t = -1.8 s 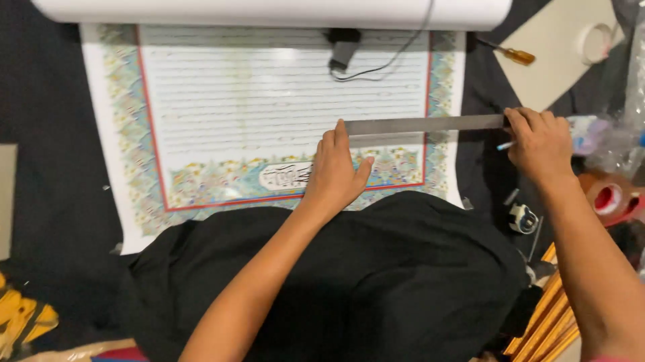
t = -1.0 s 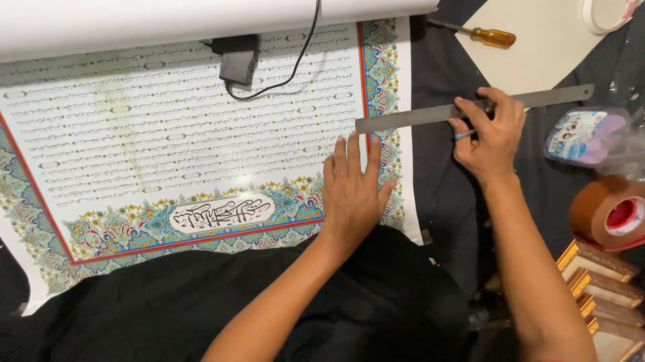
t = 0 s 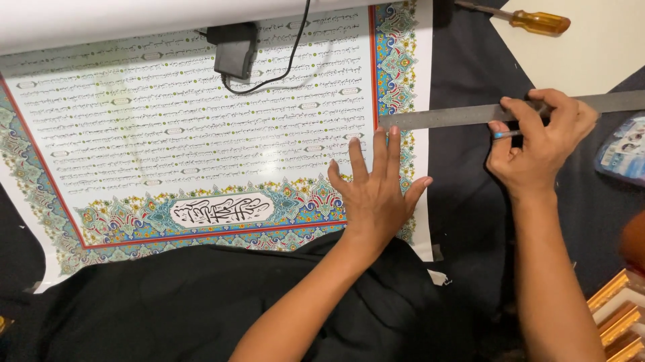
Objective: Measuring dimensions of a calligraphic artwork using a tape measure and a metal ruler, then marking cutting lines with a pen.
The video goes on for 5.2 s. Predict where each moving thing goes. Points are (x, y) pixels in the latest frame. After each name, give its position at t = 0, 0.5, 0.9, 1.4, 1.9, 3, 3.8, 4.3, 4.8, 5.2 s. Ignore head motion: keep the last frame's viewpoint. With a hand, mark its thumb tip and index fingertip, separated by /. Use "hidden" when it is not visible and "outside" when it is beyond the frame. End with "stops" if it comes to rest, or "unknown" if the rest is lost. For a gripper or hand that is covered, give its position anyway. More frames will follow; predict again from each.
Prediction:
long metal ruler: (524, 110) (526, 109) (529, 110) (525, 109) (522, 111) (514, 111) (515, 110) (515, 110) (514, 111) (540, 120)
ballpoint pen with blue end: (526, 131) (526, 131) (529, 131) (527, 132) (571, 138) (447, 106) (447, 107) (447, 107) (487, 116) (490, 118)
left hand: (431, 175)/(393, 129) (432, 175)/(394, 129) (432, 176)/(404, 130) (434, 174)/(405, 128) (432, 177)/(406, 128) (429, 179)/(403, 129) (430, 180)/(404, 129) (429, 179)/(403, 129) (430, 180)/(403, 130) (409, 200)/(388, 142)
right hand: (503, 114)/(503, 102) (508, 111)/(501, 102) (505, 111)/(503, 100) (504, 110)/(503, 101) (620, 142)/(600, 85) (418, 107)/(413, 106) (419, 104)/(414, 105) (419, 105)/(414, 106) (477, 100)/(470, 81) (478, 120)/(468, 96)

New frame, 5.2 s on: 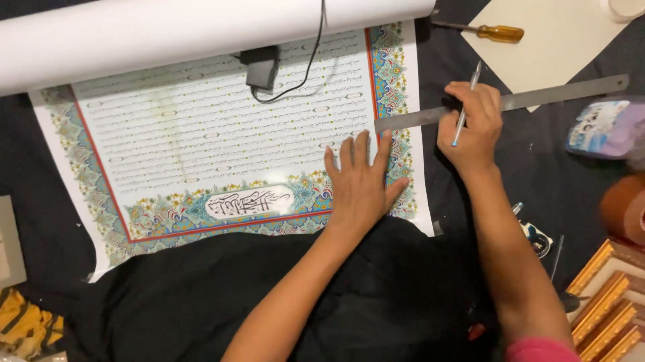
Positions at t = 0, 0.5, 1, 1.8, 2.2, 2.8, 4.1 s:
long metal ruler: (503, 103) (487, 132) (491, 195) (495, 186) (495, 187) (499, 189) (498, 183)
ballpoint pen with blue end: (466, 105) (463, 141) (470, 201) (470, 194) stops
left hand: (408, 179)/(387, 131) (281, 271)/(276, 244) (372, 241)/(373, 228) (396, 238)/(391, 201) stops
right hand: (457, 108)/(446, 89) (463, 135)/(446, 129) (467, 199)/(450, 184) (446, 195)/(443, 183) (447, 193)/(442, 185) (450, 189)/(440, 187) (452, 186)/(439, 185)

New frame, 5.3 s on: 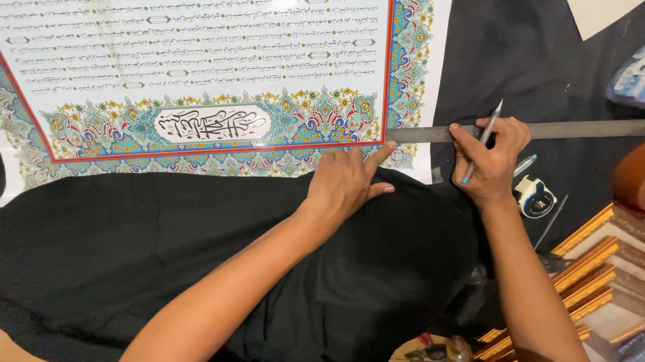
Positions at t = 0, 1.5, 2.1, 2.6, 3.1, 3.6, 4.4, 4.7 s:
long metal ruler: (526, 132) (524, 134) (519, 135) (520, 136) (520, 136) (520, 135) (503, 153) (509, 97)
ballpoint pen with blue end: (484, 141) (459, 128) (450, 124) (449, 125) (449, 128) (449, 131) (504, 140) (506, 125)
left hand: (391, 190)/(392, 142) (388, 189)/(392, 143) (386, 190)/(391, 144) (388, 190)/(392, 144) (388, 189)/(391, 144) (387, 190)/(391, 144) (391, 181)/(403, 144) (131, 198)/(109, 159)
right hand: (464, 133)/(453, 128) (423, 129)/(422, 127) (416, 123)/(416, 125) (417, 122)/(414, 125) (419, 122)/(415, 125) (417, 126)/(414, 128) (495, 141)/(478, 125) (484, 126)/(493, 75)

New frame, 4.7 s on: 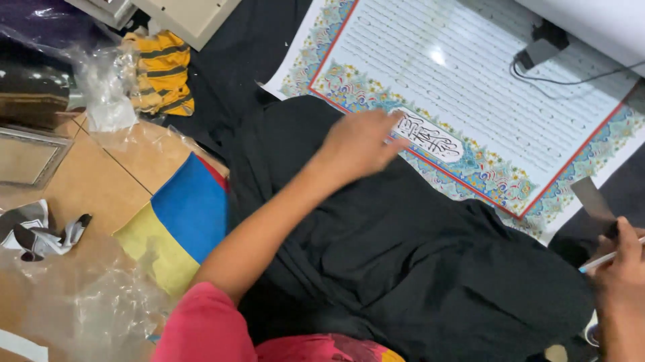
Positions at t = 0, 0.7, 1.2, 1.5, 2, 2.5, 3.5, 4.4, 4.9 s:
long metal ruler: (627, 237) (376, 108) (358, 113) (355, 104) (352, 103) (353, 104) (343, 101) stops
ballpoint pen with blue end: (615, 254) (380, 118) (358, 115) (361, 118) (359, 122) (361, 124) (363, 125) stops
left hand: (408, 143)/(401, 115) (291, 88)/(286, 72) (293, 83)/(289, 72) (292, 81)/(292, 68) (290, 77)/(291, 70) (291, 75)/(291, 73) (285, 68)/(285, 69) stops
right hand: (593, 247)/(624, 218) (372, 113)/(368, 97) (351, 109)/(343, 94) (354, 114)/(345, 96) (356, 114)/(347, 98) (357, 118)/(348, 104) (357, 125)/(350, 108) (367, 126)/(353, 107) (367, 125)/(351, 106)

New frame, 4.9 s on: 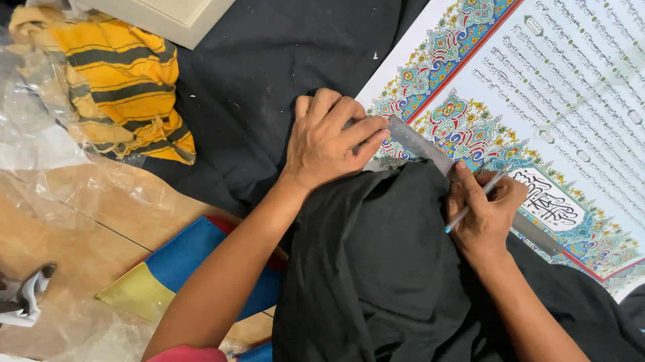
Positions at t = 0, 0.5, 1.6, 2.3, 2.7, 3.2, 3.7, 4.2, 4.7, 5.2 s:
long metal ruler: (474, 186) (475, 186) (476, 186) (475, 189) (469, 190) (471, 190) (470, 190) (481, 200) (469, 178) (470, 178)
ballpoint pen with blue end: (478, 199) (479, 199) (476, 197) (445, 143) (427, 144) (428, 147) (430, 146) (530, 233) (542, 247) (555, 242)
left hand: (389, 127)/(384, 125) (389, 126)/(383, 127) (395, 148)/(389, 132) (403, 153)/(386, 133) (396, 149)/(384, 135) (389, 148)/(381, 137) (391, 150)/(382, 136) (400, 142)/(386, 137) (392, 146)/(374, 127) (396, 142)/(379, 119)
right hand: (471, 184)/(462, 165) (467, 183)/(461, 165) (458, 181)/(457, 164) (409, 131)/(409, 122) (400, 129)/(394, 123) (395, 132)/(389, 125) (397, 133)/(392, 127) (507, 216)/(524, 202) (526, 237)/(535, 229) (535, 242)/(541, 229)

